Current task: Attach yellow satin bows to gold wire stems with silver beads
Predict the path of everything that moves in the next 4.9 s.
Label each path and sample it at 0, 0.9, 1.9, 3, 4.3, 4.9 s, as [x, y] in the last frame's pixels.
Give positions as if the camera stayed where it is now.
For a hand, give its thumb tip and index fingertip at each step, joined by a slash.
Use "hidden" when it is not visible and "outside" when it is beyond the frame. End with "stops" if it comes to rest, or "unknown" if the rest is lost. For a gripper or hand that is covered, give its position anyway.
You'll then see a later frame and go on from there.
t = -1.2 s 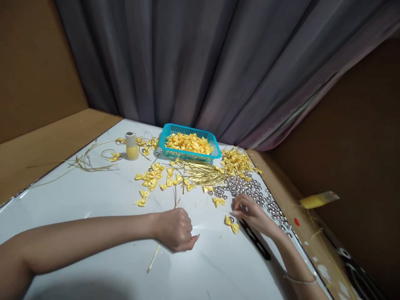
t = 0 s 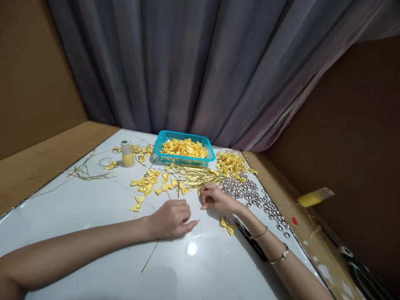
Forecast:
thin gold strand: hidden [218, 198] [211, 185] [209, 198] [206, 189] [206, 188]
left hand: [195, 220]/[187, 221] [219, 202]/[214, 212] [208, 181]/[206, 194] [209, 202]/[207, 209] [205, 186]/[206, 192] [202, 186]/[206, 190]
right hand: [200, 208]/[204, 205] [213, 196]/[218, 192] [219, 186]/[214, 195] [219, 197]/[216, 207] [211, 192]/[203, 194] [211, 192]/[204, 195]

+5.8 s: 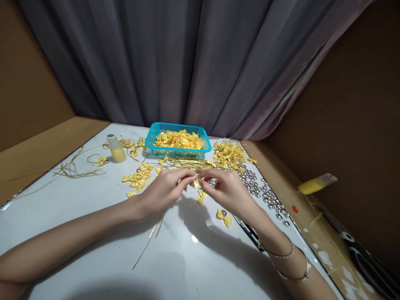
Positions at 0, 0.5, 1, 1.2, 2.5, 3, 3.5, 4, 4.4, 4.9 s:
thin gold strand: [198, 177] [194, 175] [194, 176] [195, 177] [198, 181] [199, 182] [197, 183] [196, 193] stops
left hand: [192, 177]/[196, 182] [192, 177]/[191, 187] [193, 178]/[194, 188] [195, 179]/[196, 189] [192, 190]/[196, 191] [191, 192]/[198, 187] [193, 187]/[195, 192] [194, 195]/[197, 197] [198, 197]/[196, 198] [199, 198]/[195, 200]
right hand: [203, 181]/[195, 183] [203, 180]/[198, 187] [205, 183]/[197, 187] [206, 182]/[198, 187] [206, 186]/[196, 192] [206, 188]/[196, 194] [205, 186]/[197, 192] [201, 196]/[199, 202] stops

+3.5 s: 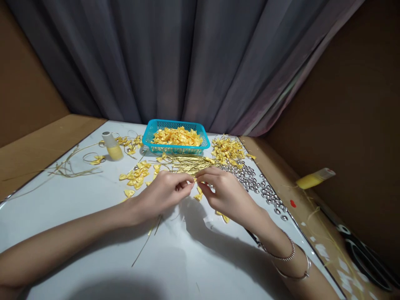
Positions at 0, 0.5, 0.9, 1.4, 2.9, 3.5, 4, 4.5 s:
thin gold strand: [195, 180] [195, 190] [195, 191] [195, 192] [193, 190] stops
left hand: [191, 184]/[193, 189] [192, 192]/[195, 194] [196, 194]/[194, 195] [197, 195]/[193, 197] [191, 194]/[194, 198] [191, 194]/[195, 196] stops
right hand: [204, 183]/[195, 189] [200, 193]/[197, 199] [200, 195]/[198, 201] [201, 194]/[197, 198] [201, 190]/[196, 197] [201, 190]/[200, 197] [205, 190]/[199, 193] [201, 189]/[198, 190]

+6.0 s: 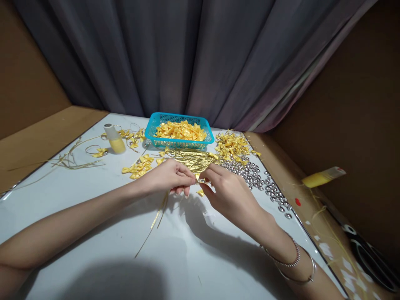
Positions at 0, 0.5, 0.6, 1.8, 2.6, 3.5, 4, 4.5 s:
left hand: [196, 184]/[197, 189] [196, 184]/[197, 188] [197, 184]/[197, 189] [192, 188]/[197, 192] [193, 188]/[196, 191] [196, 184]/[200, 184] [197, 178]/[198, 173] [193, 170]/[193, 163]
right hand: [205, 181]/[204, 184] [205, 182]/[202, 185] [205, 182]/[202, 185] [204, 186]/[204, 193] [204, 187]/[204, 195] [208, 185]/[206, 191] [196, 184]/[190, 190] unknown

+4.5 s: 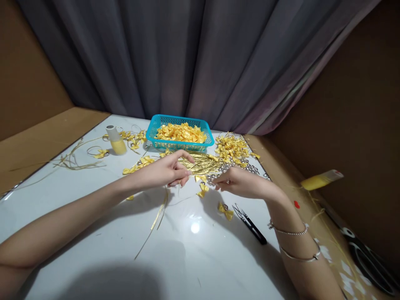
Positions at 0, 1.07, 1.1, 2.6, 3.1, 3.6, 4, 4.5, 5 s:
thin gold strand: [200, 179] [205, 205] [205, 204] [205, 204] [208, 204] [205, 204] [202, 207] [199, 208] [210, 212]
left hand: [193, 172]/[194, 165] [206, 208]/[200, 216] [207, 208]/[199, 216] [204, 204]/[198, 215] [205, 204]/[196, 215] [205, 205]/[197, 215] [205, 207]/[200, 221] [204, 199]/[203, 221] [204, 221]/[202, 233]

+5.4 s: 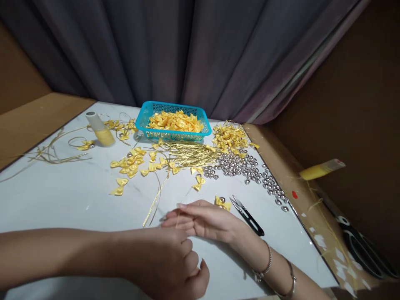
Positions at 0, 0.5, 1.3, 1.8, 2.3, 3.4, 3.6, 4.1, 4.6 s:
yellow satin bow with silver bead: [222, 203] [222, 203] [224, 195] [206, 195] [196, 187] [195, 183] stops
thin gold strand: [178, 222] [207, 211] [224, 226] [219, 234] [206, 244] [211, 234] [211, 234] stops
left hand: [191, 276]/[203, 288] [200, 294]/[214, 283] [225, 196]/[220, 200] [206, 195]/[202, 199] [200, 178]/[194, 196] [196, 182]/[194, 192] [194, 180]/[193, 188] [195, 179]/[191, 187] [195, 180]/[190, 191]
right hand: [179, 205]/[172, 218] [224, 168]/[215, 176] [253, 165]/[251, 168] [219, 200]/[219, 203] [208, 197]/[195, 195] [203, 184]/[200, 190] [203, 187]/[198, 195] [202, 190]/[198, 204] [203, 192]/[199, 208]

